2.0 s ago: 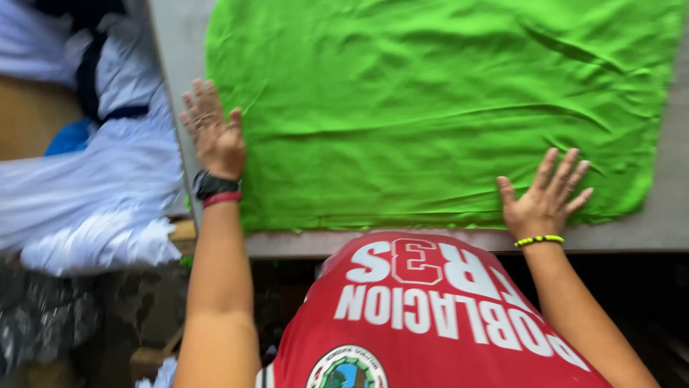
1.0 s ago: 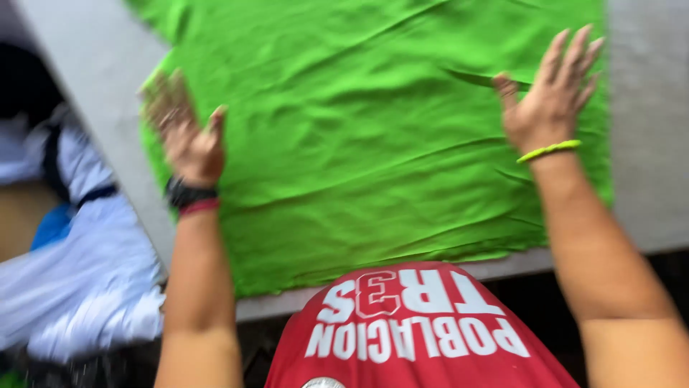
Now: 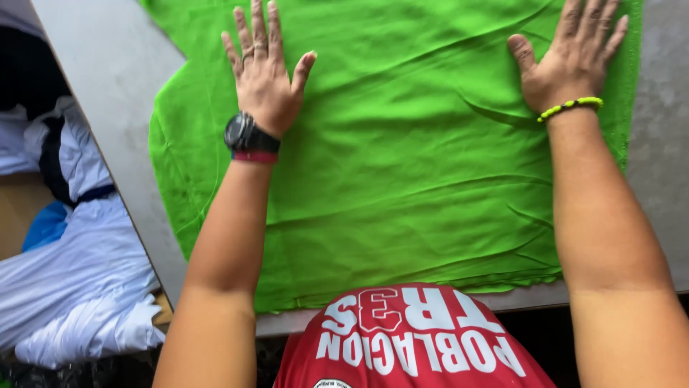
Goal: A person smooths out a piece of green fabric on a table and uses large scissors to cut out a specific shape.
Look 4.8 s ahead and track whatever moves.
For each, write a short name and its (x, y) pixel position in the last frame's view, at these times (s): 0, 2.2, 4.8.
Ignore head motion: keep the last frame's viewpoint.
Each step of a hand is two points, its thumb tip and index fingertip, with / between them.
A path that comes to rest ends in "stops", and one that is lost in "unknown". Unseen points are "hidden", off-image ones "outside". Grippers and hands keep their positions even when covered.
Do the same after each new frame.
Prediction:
left hand: (312, 53)/(270, 7) (276, 34)/(246, 7) (236, 248)/(202, 247)

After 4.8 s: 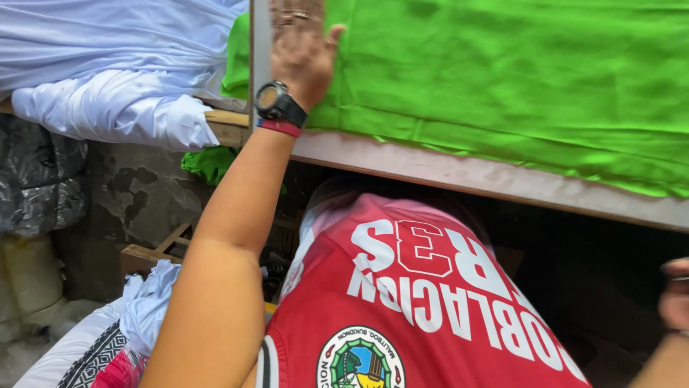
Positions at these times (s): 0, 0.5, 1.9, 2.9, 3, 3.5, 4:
large black-handled scissors: (679, 279) (418, 222) (408, 172) (414, 175) (416, 178) (426, 178) (416, 180)
bunched green fabric remnant: (237, 59) (237, 59) (289, 18) (42, 140) (18, 152) (138, 205) hidden
left hand: (343, 28)/outside (335, 135)/(333, 89) (250, 19)/outside unknown
right hand: (684, 264)/(660, 265) (414, 267)/(425, 265) (401, 223)/(407, 218) (411, 224)/(415, 218) (414, 222)/(417, 214) (424, 229)/(428, 218) (409, 233)/(415, 223)

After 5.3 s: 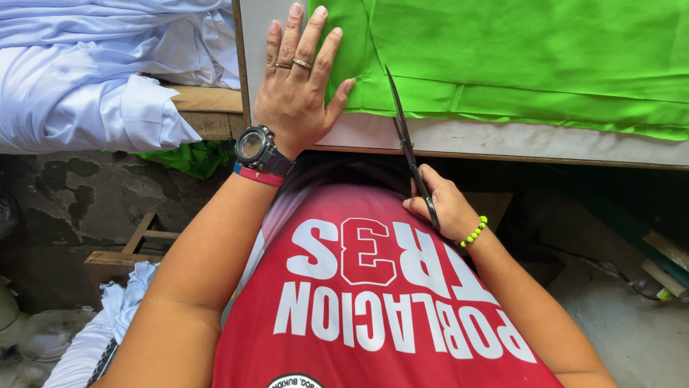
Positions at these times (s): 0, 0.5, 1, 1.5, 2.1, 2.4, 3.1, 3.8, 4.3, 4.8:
large black-handled scissors: (407, 145) (410, 145) (401, 123) (394, 101) (382, 70) (377, 48) (359, 4) outside outside (324, 115)
triangular green fabric offcut: hidden hidden hidden hidden outside outside outside outside (215, 196) hidden
left hand: (353, 77)/(340, 31) (353, 77)/(334, 30) (351, 77)/(331, 30) (354, 78)/(331, 29) (354, 78)/(331, 28) (352, 77)/(330, 25) (351, 75)/(328, 20) (353, 76)/(331, 21) (209, 199)/(212, 189) (113, 140)/(131, 142)
right hand: (405, 202)/(418, 195) (412, 199)/(427, 201) (405, 183)/(416, 183) (395, 166)/(409, 164) (387, 142)/(399, 142) (379, 124)/(391, 126) (358, 89)/(372, 100) (351, 70)/(369, 81) (461, 89)/(479, 100) (316, 174)/(326, 179)

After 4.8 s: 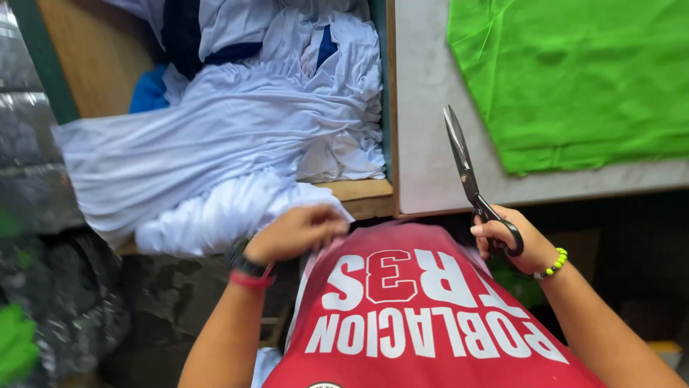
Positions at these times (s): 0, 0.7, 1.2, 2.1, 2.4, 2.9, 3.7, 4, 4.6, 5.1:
large black-handled scissors: (472, 185) (421, 96) (412, 87) (416, 68) (418, 63) (435, 57) (458, 65) (472, 60) (495, 39) (510, 31)
left hand: (345, 227)/(346, 227) (475, 10)/(450, 20) (468, 23)/(449, 33) (456, 29)/(441, 35) (457, 30)/(442, 37) (455, 31)/(443, 37) (459, 34)/(442, 37) (452, 35)/(443, 41) stops
right hand: (474, 230)/(481, 232) (384, 133)/(376, 139) (372, 112)/(364, 119) (374, 83)/(364, 87) (380, 82)/(367, 86) (394, 77)/(384, 80) (422, 90)/(418, 98) (433, 91)/(433, 102) (457, 76)/(457, 87) (472, 74)/(475, 83)

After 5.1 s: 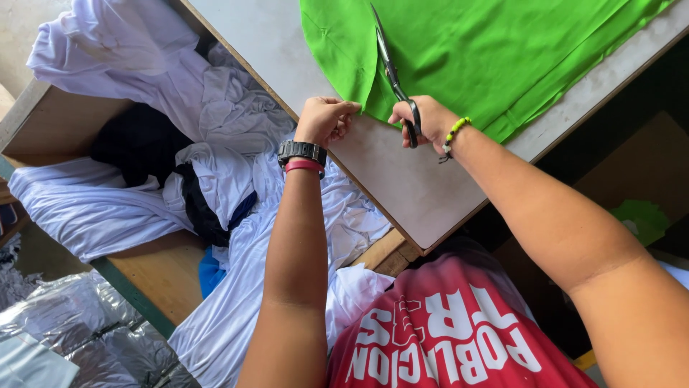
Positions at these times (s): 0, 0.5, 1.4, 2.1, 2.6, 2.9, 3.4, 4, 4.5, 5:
large black-handled scissors: (392, 75) (398, 59) (384, 15) outside outside outside outside outside outside outside
curved green fabric offcut: (341, 50) (341, 50) (341, 50) (341, 50) (341, 50) (341, 50) (341, 50) (307, 14) (378, 26) (378, 26)
left hand: (356, 106)/(354, 111) (341, 86)/(334, 96) (355, 60)/(336, 39) (354, 61)/(335, 41) (355, 61)/(334, 40) (353, 59)/(334, 37) (354, 58)/(334, 36) (338, 57)/(311, 38) (482, 28)/(487, 2) outside
right hand: (390, 119)/(399, 121) (403, 101)/(407, 103) (395, 56)/(402, 59) (377, 31)/(385, 33) (365, 5)/(373, 8) outside outside (501, 51)/(502, 59) outside outside

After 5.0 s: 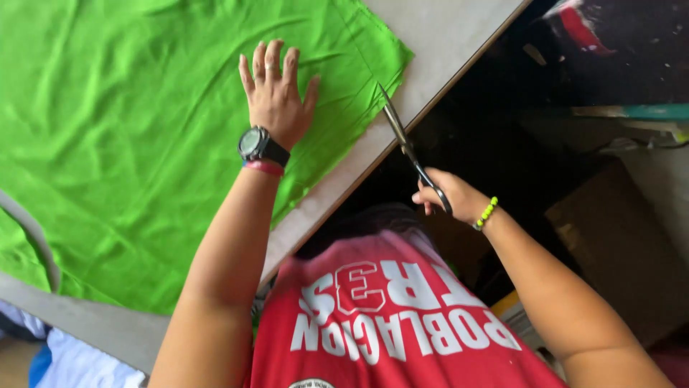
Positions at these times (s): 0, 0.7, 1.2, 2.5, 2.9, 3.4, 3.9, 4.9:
large black-handled scissors: (408, 149) (404, 130) (400, 120) (366, 57) (362, 51) (346, 23) outside (454, 18)
triangular green fabric offcut: hidden hidden hidden (378, 32) (378, 32) (378, 32) outside outside
left hand: (317, 81)/(296, 55) (322, 72)/(300, 48) (320, 73)/(297, 48) (317, 72)/(295, 47) (316, 73)/(295, 46) (314, 76)/(292, 46) (316, 71)/(295, 44) outside
right hand: (415, 198)/(425, 202) (411, 176)/(424, 170) (410, 166)/(422, 168) (377, 106)/(389, 112) (373, 105)/(386, 110) (355, 80)/(371, 86) (427, 47)/(440, 49) (479, 61)/(504, 45)

